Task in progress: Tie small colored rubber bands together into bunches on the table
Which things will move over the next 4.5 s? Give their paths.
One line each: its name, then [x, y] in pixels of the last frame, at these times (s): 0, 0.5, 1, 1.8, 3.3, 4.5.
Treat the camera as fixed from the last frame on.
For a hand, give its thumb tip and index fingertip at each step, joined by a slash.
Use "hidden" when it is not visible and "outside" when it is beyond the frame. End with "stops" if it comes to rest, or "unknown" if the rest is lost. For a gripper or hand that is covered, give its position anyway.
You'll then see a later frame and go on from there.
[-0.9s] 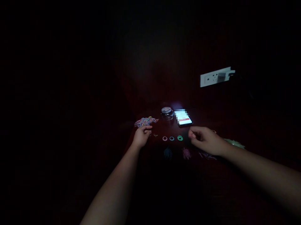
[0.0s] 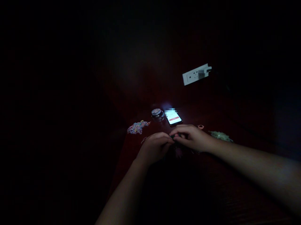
small teal rubber band: hidden [172, 137] [172, 138] [172, 138] [161, 151] hidden
left hand: [171, 144]/[175, 143] [169, 142]/[170, 140] [169, 140]/[169, 140] [169, 140]/[169, 140] [159, 152]/[162, 150] [144, 137]/[144, 138]
right hand: [174, 138]/[170, 137] [175, 137]/[175, 138] [176, 138]/[175, 139] [176, 137]/[176, 140] [177, 136]/[179, 137] [178, 135]/[180, 138]

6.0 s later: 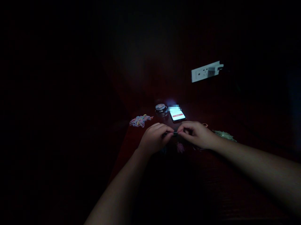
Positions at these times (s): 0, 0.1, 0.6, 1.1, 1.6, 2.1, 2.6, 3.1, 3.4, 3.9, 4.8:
small purple rubber band: [175, 133] [175, 132] [182, 134] [196, 140] hidden hidden hidden hidden hidden hidden hidden
left hand: [173, 134]/[174, 133] [173, 134]/[174, 133] [172, 135]/[173, 133] [151, 130]/[151, 129] [147, 132]/[148, 130] [149, 132]/[149, 133] [148, 131]/[148, 132] [147, 128]/[147, 129] [150, 129]/[150, 129] [145, 133]/[148, 131] [150, 133]/[151, 134]
right hand: [179, 134]/[179, 135] [179, 133]/[179, 135] [185, 134]/[186, 136] [199, 140]/[197, 141] [191, 131]/[192, 133] [188, 127]/[191, 131] stops

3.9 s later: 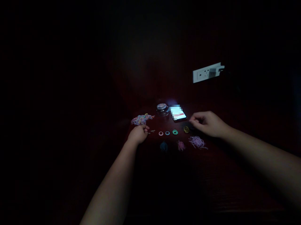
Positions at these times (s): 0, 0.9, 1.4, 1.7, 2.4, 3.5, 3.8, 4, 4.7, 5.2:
small yellow-green rubber band: [152, 131] [154, 132] [153, 130] [152, 128] [152, 131] [152, 133] [152, 133] [152, 133] [174, 128] [177, 129]
left hand: [147, 131]/[149, 130] [152, 132]/[152, 133] [151, 131]/[151, 132] [149, 130]/[150, 131] [148, 130]/[150, 130] [151, 131]/[152, 132] [149, 133]/[151, 131] [150, 133]/[150, 133] [171, 130]/[173, 129] [175, 132]/[175, 131]
right hand: [190, 122]/[192, 126] [189, 124]/[191, 128] [189, 123]/[192, 128] [189, 124]/[192, 128] [189, 124]/[192, 128] [189, 125]/[191, 128] [188, 125]/[191, 128] [188, 125]/[191, 128] [180, 133]/[175, 129] [180, 130]/[179, 131]

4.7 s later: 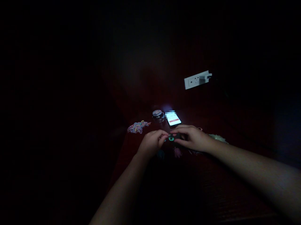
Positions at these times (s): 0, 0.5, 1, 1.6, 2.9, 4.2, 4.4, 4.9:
small yellow-green rubber band: [170, 135] [173, 137] [172, 137] [174, 139] [172, 139] [173, 139] [175, 136] [212, 129]
left hand: [166, 137]/[168, 136] [171, 139]/[171, 138] [172, 141]/[171, 137] [173, 142]/[172, 140] [171, 144]/[172, 141] [172, 141]/[171, 142] [169, 140]/[170, 141] [163, 139]/[164, 140]
right hand: [175, 141]/[171, 136] [175, 137]/[174, 139] [175, 137]/[176, 139] [175, 140]/[175, 141] [175, 139]/[175, 140] [175, 139]/[173, 141] [179, 135]/[178, 136] [212, 127]/[214, 128]

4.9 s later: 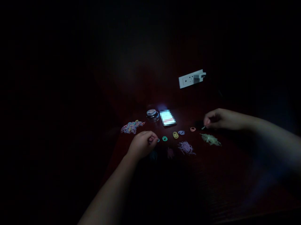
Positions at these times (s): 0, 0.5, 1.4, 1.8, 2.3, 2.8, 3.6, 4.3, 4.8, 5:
small yellow-green rubber band: [204, 128] [208, 133] hidden hidden hidden hidden hidden hidden hidden hidden
small pink rubber band: hidden hidden hidden hidden [136, 134] [137, 134] [137, 133] [163, 136] [166, 138] [165, 138]
left hand: [155, 140]/[156, 140] [155, 139]/[155, 140] [134, 138]/[130, 135] [140, 137]/[137, 132] [136, 136]/[136, 135] [136, 134]/[137, 135] [137, 134]/[137, 134] [162, 140]/[162, 137] [163, 140]/[164, 139] [162, 140]/[162, 140]
right hand: [203, 126]/[205, 127] [209, 133]/[210, 133] [199, 120]/[206, 124] [196, 119]/[202, 124] stops

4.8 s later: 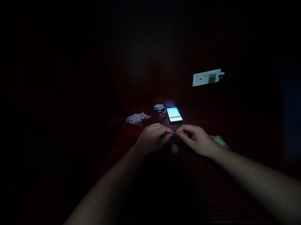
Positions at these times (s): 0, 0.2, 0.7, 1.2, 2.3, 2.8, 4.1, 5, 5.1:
small pink rubber band: [174, 133] [174, 133] [175, 136] [176, 146] hidden hidden hidden hidden hidden
small purple rubber band: hidden hidden hidden hidden [145, 130] [167, 130] [175, 136] [188, 131] [188, 132]
left hand: [172, 135]/[172, 134] [171, 135]/[170, 135] [171, 137]/[170, 137] [149, 126]/[150, 125] [143, 129]/[144, 131] [164, 131]/[164, 130] [171, 138]/[171, 136] [145, 128]/[143, 124] [144, 129]/[143, 124]
right hand: [177, 134]/[176, 137] [177, 134]/[176, 138] [176, 138]/[176, 137] [177, 144]/[176, 147] [179, 135]/[176, 137] [177, 134]/[175, 135] [177, 136]/[179, 140] [187, 132]/[192, 135] [189, 134]/[194, 137]

